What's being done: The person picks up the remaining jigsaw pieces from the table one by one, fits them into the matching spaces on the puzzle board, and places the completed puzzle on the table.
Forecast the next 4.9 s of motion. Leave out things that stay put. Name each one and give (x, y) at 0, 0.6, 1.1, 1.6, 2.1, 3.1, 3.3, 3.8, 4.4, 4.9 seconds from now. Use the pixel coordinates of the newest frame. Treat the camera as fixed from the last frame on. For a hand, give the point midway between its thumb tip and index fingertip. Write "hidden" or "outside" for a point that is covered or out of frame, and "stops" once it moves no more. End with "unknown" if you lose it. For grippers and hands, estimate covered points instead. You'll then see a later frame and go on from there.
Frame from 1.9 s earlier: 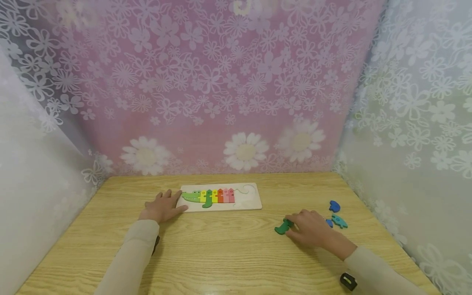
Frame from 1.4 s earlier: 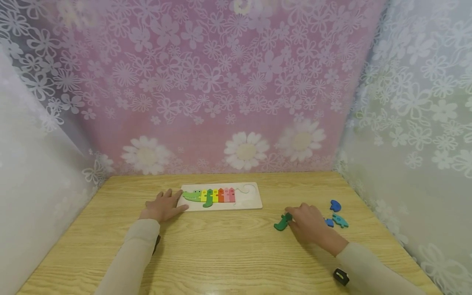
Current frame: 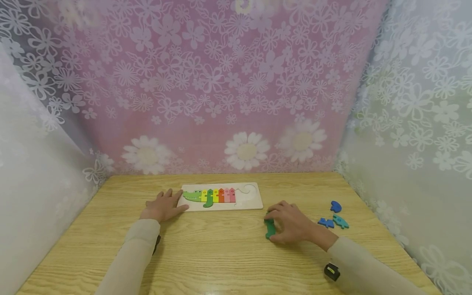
dark green leg puzzle piece: (271, 229) (261, 213) (250, 205) (245, 200) (242, 198) stops
right hand: (271, 227) (262, 215) (252, 209) (247, 203) (243, 200) (241, 201) stops

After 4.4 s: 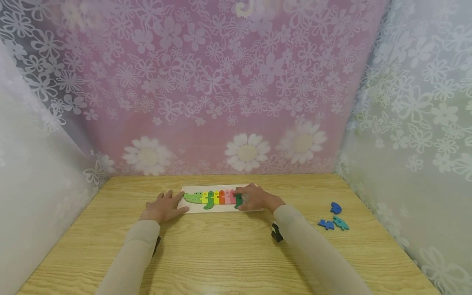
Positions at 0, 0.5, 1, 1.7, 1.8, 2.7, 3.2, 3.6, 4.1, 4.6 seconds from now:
right hand: (240, 200) (239, 200) (240, 200) (240, 201) (239, 200) (240, 201) (263, 197) (287, 202) (310, 212) (327, 222)

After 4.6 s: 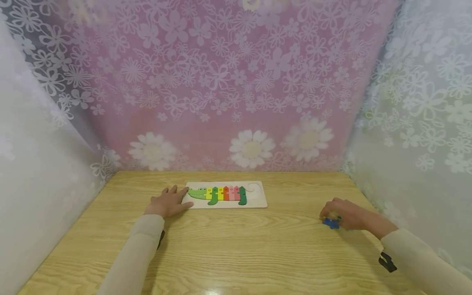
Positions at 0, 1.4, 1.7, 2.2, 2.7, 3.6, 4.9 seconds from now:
blue body puzzle piece: (331, 223) (320, 221) (318, 221) (308, 212) (286, 202) (260, 196) (248, 196)
right hand: (332, 221) (320, 223) (319, 222) (310, 212) (289, 202) (264, 196) (251, 195)

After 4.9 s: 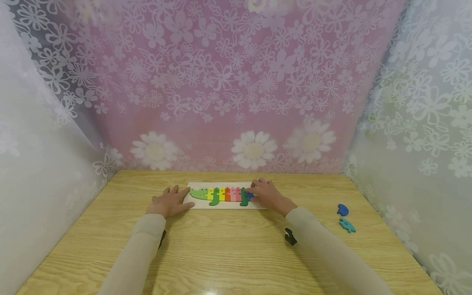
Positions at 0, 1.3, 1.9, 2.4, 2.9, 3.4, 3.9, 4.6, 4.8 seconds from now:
right hand: (253, 197) (253, 197) (254, 197) (259, 197) (268, 196) (284, 195) (306, 197) (328, 210) (334, 215)

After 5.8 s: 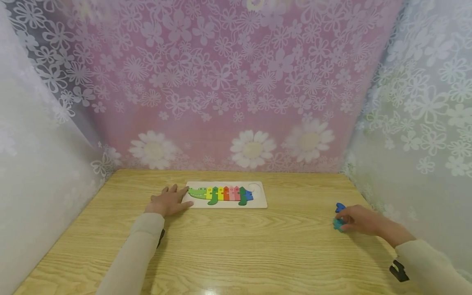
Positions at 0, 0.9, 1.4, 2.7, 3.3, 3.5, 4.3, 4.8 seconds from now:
teal puzzle piece: (339, 224) (333, 221) (319, 209) (275, 195) (264, 194) (261, 193) (256, 194) (256, 193)
right hand: (342, 224) (331, 224) (318, 211) (276, 197) (265, 195) (263, 194) (257, 195) (257, 194)

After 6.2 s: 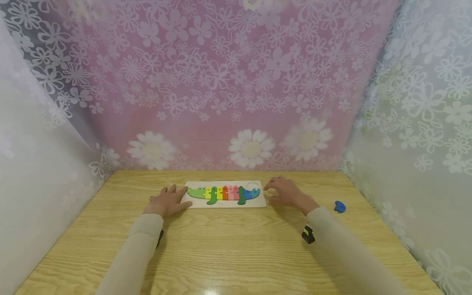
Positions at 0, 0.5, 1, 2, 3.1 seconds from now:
dark blue tail tip puzzle piece: (340, 206) hidden hidden (338, 206) (299, 194)
right hand: (271, 194) (296, 196) (324, 202) (337, 211) (300, 194)

